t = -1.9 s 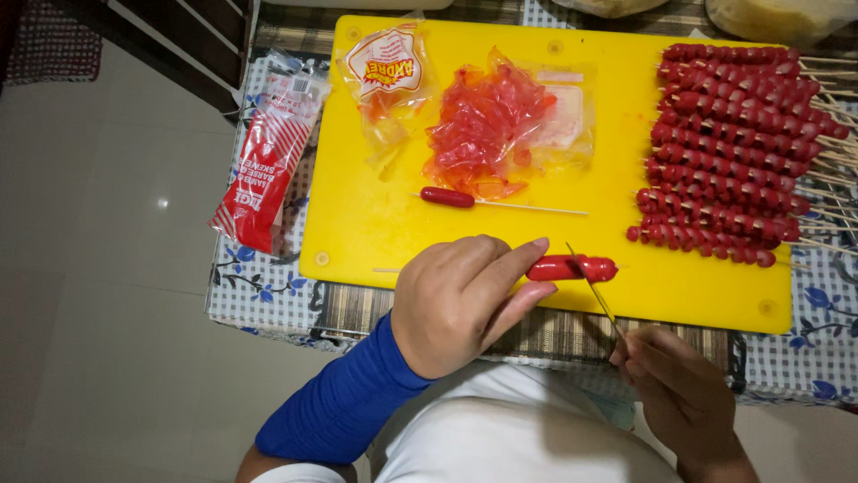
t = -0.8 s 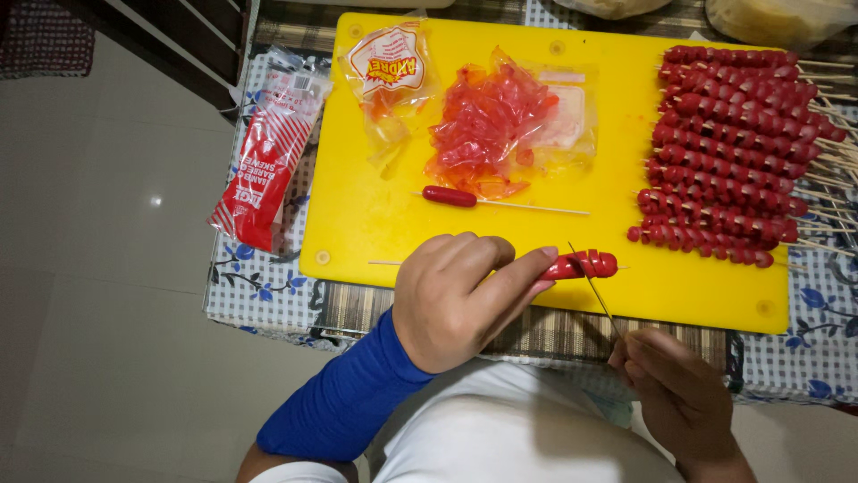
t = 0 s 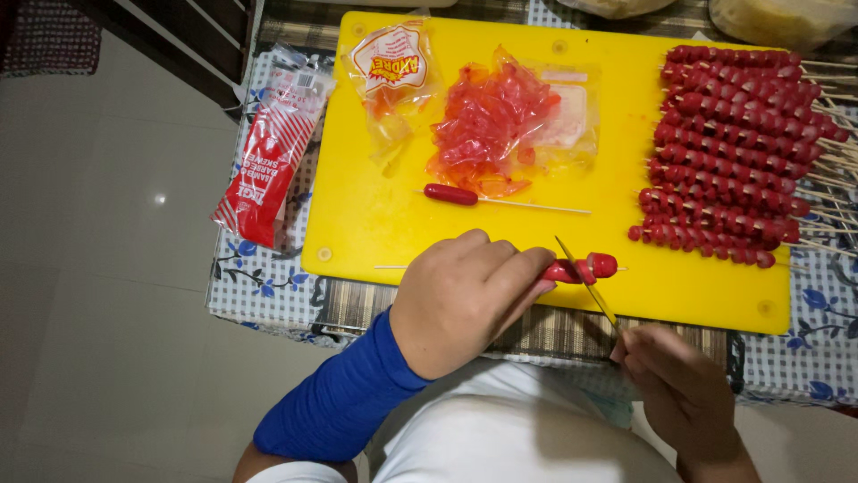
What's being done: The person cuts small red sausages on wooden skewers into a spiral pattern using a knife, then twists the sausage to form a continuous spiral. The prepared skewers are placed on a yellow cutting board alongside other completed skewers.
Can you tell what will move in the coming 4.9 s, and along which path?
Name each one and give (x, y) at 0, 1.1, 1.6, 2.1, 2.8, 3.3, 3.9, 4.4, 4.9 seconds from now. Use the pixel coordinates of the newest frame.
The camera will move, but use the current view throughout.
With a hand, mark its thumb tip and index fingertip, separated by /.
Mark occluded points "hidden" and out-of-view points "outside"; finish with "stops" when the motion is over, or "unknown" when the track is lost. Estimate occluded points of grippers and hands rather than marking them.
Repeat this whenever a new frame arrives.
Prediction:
red sausage on a wooden skewer: (571, 270) (566, 275) (596, 275) (594, 277) (587, 280) (591, 276) (602, 270) (595, 272) (592, 264)
small kitchen knife: (601, 303) (599, 309) (616, 316) (612, 319) (605, 316) (612, 317) stops
left hand: (548, 289)/(542, 261) (536, 295)/(535, 256) (566, 298)/(571, 261) (559, 292)/(567, 247) (560, 300)/(557, 253) (562, 295)/(556, 257) (567, 293)/(571, 259) (564, 294)/(561, 255) (557, 289)/(559, 256)

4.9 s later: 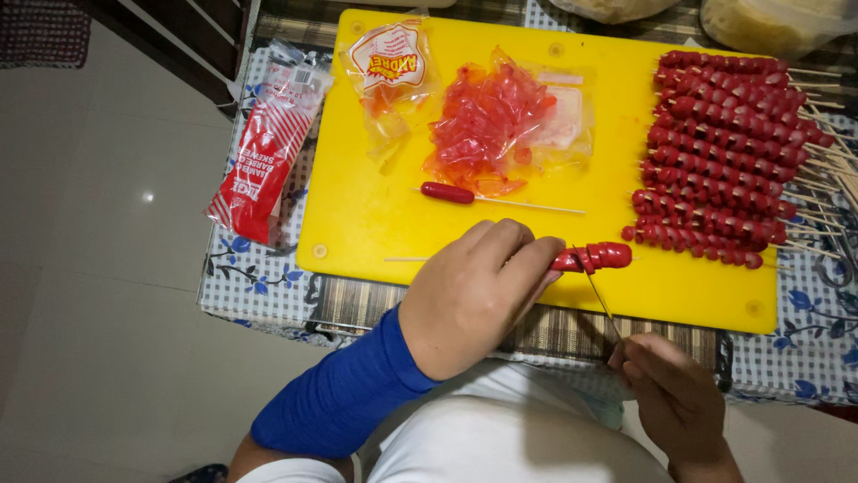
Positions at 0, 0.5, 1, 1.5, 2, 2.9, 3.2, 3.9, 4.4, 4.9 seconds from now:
red sausage on a wooden skewer: (587, 258) (586, 266) (583, 248) (592, 256) (598, 258) (626, 266) (632, 261) (632, 266) (624, 255) (613, 250)
left hand: (553, 283)/(554, 249) (544, 287)/(555, 244) (546, 273)/(542, 239) (543, 282)/(559, 246) (549, 280)/(562, 236) (554, 288)/(588, 255) (564, 279)/(594, 241) (561, 282)/(585, 263) (554, 282)/(590, 245) (543, 276)/(572, 237)

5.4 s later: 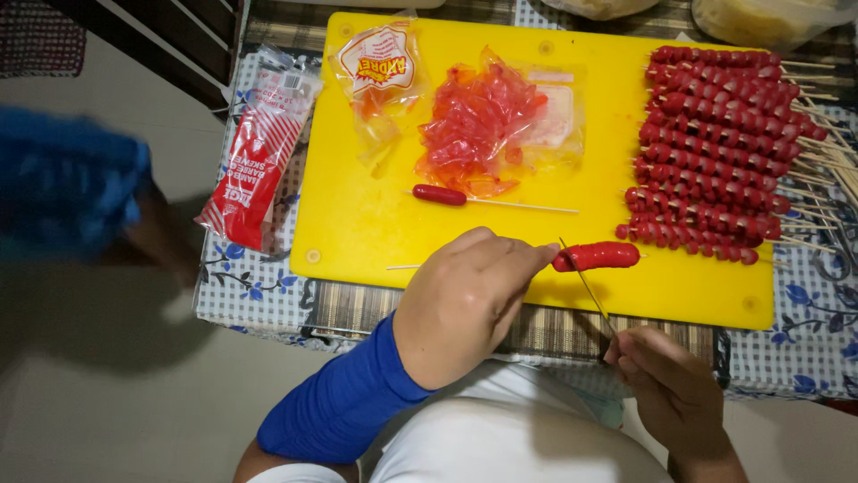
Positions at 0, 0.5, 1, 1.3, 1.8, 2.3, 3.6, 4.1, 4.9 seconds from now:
red sausage on a wooden skewer: (595, 256) (609, 265) (614, 270) (621, 281) (622, 277) (619, 269) (619, 272) (624, 254) (625, 273)
small kitchen knife: (599, 307) (605, 312) (606, 314) (606, 314) (608, 319) (606, 320) (611, 307) (617, 313) (610, 310)
left hand: (522, 290)/(549, 249) (533, 302)/(559, 260) (543, 301)/(574, 262) (548, 296)/(573, 273) (546, 297)/(577, 271) (549, 288)/(577, 253) (551, 277)/(562, 228) (560, 284)/(575, 239) (558, 284)/(575, 272)

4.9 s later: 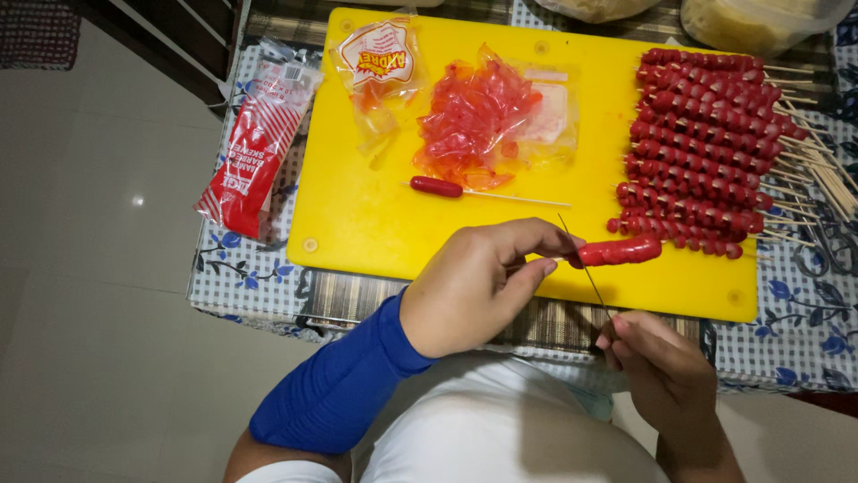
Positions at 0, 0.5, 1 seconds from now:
red sausage on a wooden skewer: (613, 252) (609, 241) (593, 196)
left hand: (550, 263)/(566, 253) (540, 257)/(555, 207) (514, 232)/(529, 174)

